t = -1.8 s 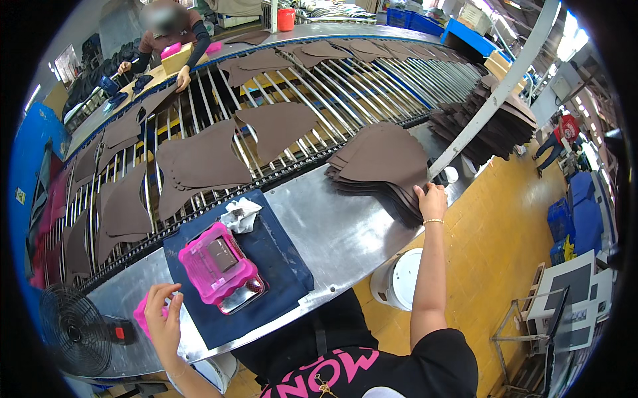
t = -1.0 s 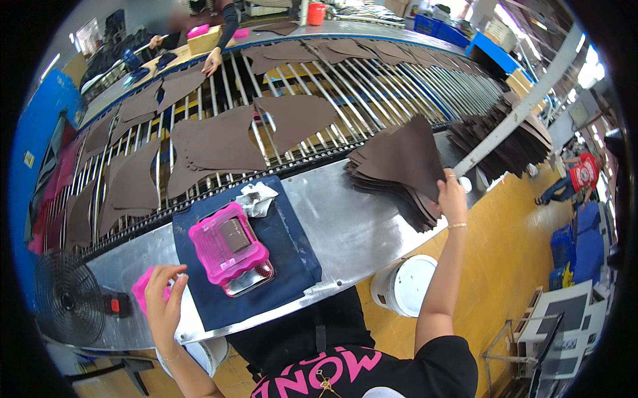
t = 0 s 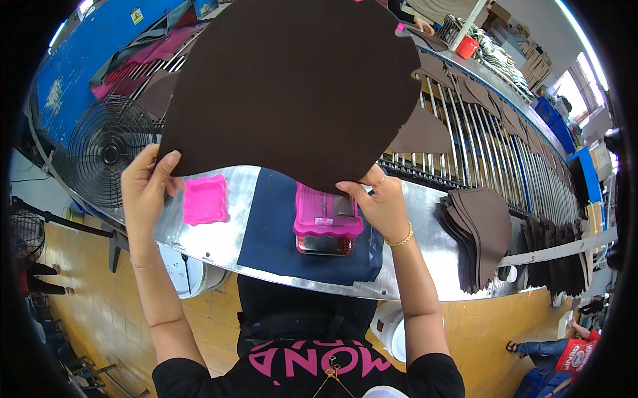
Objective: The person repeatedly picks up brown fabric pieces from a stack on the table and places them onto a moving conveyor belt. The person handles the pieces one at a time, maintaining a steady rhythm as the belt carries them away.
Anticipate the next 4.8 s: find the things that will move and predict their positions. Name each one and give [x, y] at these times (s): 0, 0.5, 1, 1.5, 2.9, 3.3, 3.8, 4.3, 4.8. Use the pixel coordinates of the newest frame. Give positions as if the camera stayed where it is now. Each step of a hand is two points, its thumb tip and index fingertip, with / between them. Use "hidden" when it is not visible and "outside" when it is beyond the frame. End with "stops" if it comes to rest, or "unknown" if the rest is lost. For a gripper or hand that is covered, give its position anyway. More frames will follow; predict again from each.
brown fabric piece: [294, 92] [403, 179] [488, 166] [430, 131] [381, 141] stops
brown fabric piece: [485, 224] [485, 224] [485, 224] [485, 224] [501, 158] [340, 95] [332, 114] [451, 199] [498, 180]
left hand: [174, 153]/[178, 149] [292, 181]/[289, 176] [378, 183]/[373, 172] [252, 187]/[252, 175] [288, 171]/[287, 145] [197, 148]/[202, 139] [208, 164]/[210, 162] [343, 190]/[343, 187] [469, 112]/[467, 111]
right hand: [340, 186]/[347, 173] [412, 224]/[416, 220] [508, 218]/[505, 209] [461, 160]/[464, 155] [502, 223]/[501, 217] [383, 195]/[387, 174] [369, 194]/[374, 185] [448, 239]/[450, 241] [504, 231]/[508, 228]

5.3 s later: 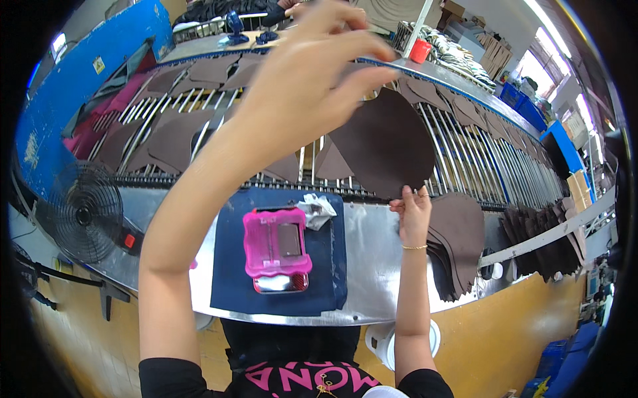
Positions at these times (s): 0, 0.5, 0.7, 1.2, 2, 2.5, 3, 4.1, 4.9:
brown fabric piece: [387, 141] [358, 130] [350, 136] stops
brown fabric piece: [459, 225] [459, 225] [459, 225] [455, 224] [455, 226] [457, 225] [417, 131] [298, 208] [426, 236]
left hand: [379, 75]/[379, 54] [155, 236]/[150, 220] [155, 242]/[152, 230] [190, 227]/[197, 215] [203, 249]/[207, 244] [211, 256]/[215, 250] [224, 231]/[209, 201] [206, 230]/[204, 228] [425, 220]/[407, 201]
right hand: [407, 185]/[407, 183] [369, 152]/[378, 149] [386, 145]/[384, 153] [463, 267]/[475, 268] [461, 272]/[473, 275] [467, 265]/[472, 265] [455, 230]/[458, 212] [356, 238]/[354, 231] [461, 280]/[461, 275]

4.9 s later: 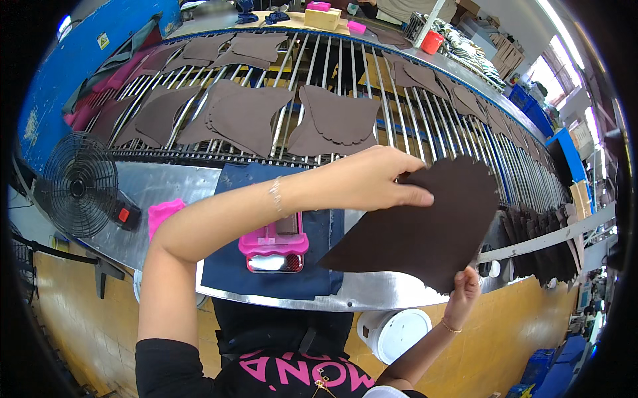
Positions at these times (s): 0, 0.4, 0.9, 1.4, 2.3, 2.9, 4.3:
brown fabric piece: [429, 224] [382, 109] [357, 120] [340, 120] stops
brown fabric piece: [458, 221] [458, 221] [458, 221] [458, 221] [460, 226] [354, 157] [381, 217]
left hand: [431, 205]/[412, 184] [344, 102]/[349, 92] [327, 127]/[327, 114] [318, 117]/[305, 111] [185, 183]/[194, 171] [240, 188]/[247, 161] [282, 209]/[282, 203]
right hand: [460, 274]/[460, 269] [408, 272]/[409, 269] [397, 273]/[399, 272] [398, 271]/[398, 269] [455, 263]/[471, 264] [428, 227]/[433, 228] [413, 248]/[415, 249]

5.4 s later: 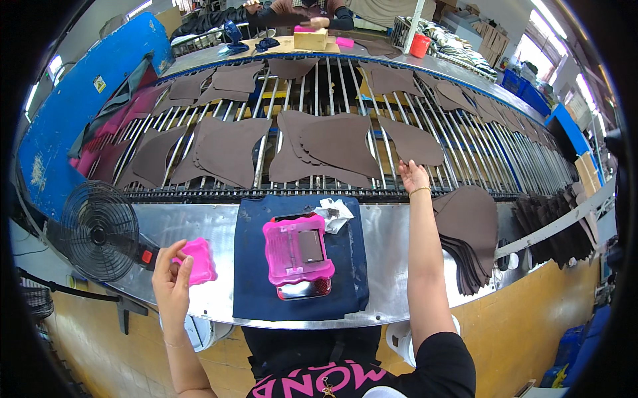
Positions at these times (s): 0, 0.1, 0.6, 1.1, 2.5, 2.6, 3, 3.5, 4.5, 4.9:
brown fabric piece: [412, 142] [370, 137] stops
brown fabric piece: [469, 219] [469, 219] [468, 219] [470, 218] [305, 183] [334, 205] [420, 239] [460, 141] [405, 159] [405, 159]
left hand: [190, 259]/[186, 243] [192, 257]/[188, 243] [224, 242]/[228, 230] [225, 255]/[228, 246] [206, 244]/[205, 241] [230, 246]/[230, 239] [317, 245]/[317, 239] [296, 213]/[294, 195] [196, 253]/[194, 247] [217, 246]/[215, 237]
right hand: [411, 158]/[410, 158] [417, 157]/[415, 161] [478, 255]/[493, 255] [492, 247]/[499, 241] [357, 236]/[357, 233] [372, 243]/[373, 239] [448, 252]/[451, 253] [497, 191]/[496, 183] [453, 167]/[456, 160] [479, 247]/[492, 244]

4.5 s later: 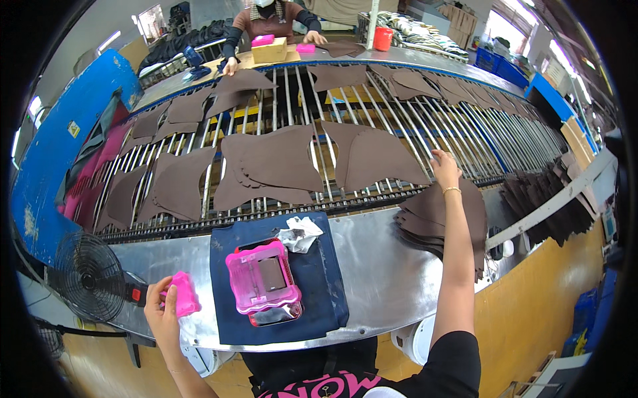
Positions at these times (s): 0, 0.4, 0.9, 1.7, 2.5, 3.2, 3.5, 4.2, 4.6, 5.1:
brown fabric piece: [444, 211] [450, 209] [453, 211] [455, 217] [166, 197] [211, 201] [293, 229] [431, 195] [371, 173] [350, 122]
left hand: [174, 287]/[172, 281] [192, 279]/[190, 270] [196, 293]/[192, 285] [201, 293]/[199, 284] [138, 246]/[141, 227] [146, 273]/[147, 271] [208, 273]/[206, 271] [330, 185]/[320, 182] [357, 106]/[355, 103] [215, 230]/[196, 199]
right hand: [432, 161]/[434, 153] [471, 241]/[485, 235] [476, 243]/[489, 246] [492, 239]/[496, 226] [336, 221]/[333, 200] [290, 258]/[285, 252] [351, 263]/[353, 256] [475, 240]/[484, 223] [427, 186]/[432, 179] [374, 147]/[373, 145]

